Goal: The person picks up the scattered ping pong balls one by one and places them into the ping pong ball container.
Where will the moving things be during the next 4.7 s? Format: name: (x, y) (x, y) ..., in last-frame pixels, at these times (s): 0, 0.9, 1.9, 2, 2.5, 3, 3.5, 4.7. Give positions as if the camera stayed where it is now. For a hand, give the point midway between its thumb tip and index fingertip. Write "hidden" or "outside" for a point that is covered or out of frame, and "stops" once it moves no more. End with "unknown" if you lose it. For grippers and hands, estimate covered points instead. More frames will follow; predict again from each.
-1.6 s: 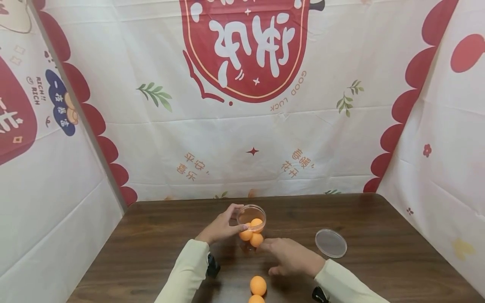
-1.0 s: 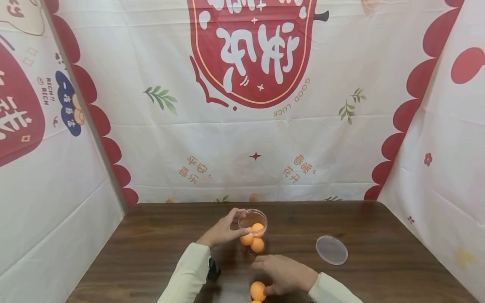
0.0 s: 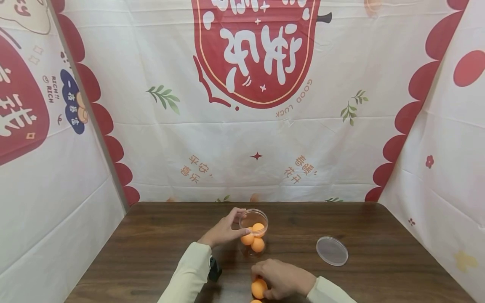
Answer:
orange ping pong ball: (259, 289) (267, 284) (275, 268) (276, 265) (275, 249) (274, 239) (273, 228) (260, 219)
right hand: (268, 289) (272, 285) (279, 268) (280, 266) (277, 250) (278, 239) (277, 230) (265, 220)

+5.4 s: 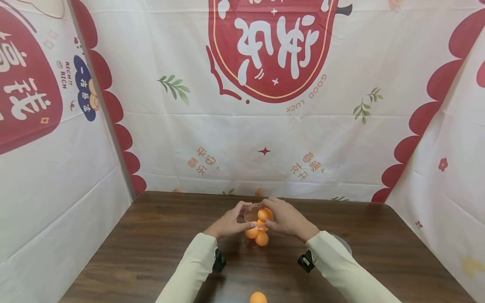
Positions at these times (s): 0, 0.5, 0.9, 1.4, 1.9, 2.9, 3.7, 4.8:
orange ping pong ball: (265, 215) (265, 216) (264, 217) (262, 225) stops
right hand: (270, 216) (268, 217) (269, 218) (271, 218) (273, 223) (272, 263) outside (260, 299)

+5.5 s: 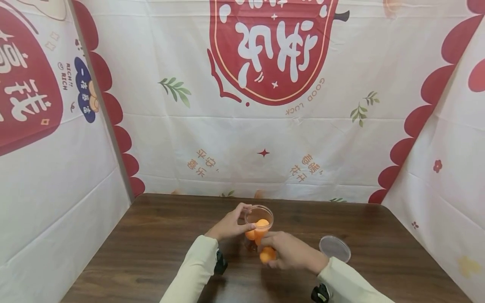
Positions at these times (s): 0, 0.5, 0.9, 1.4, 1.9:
orange ping pong ball: (268, 255) (273, 222) (266, 215) stops
right hand: (270, 259) (275, 225) (269, 217) stops

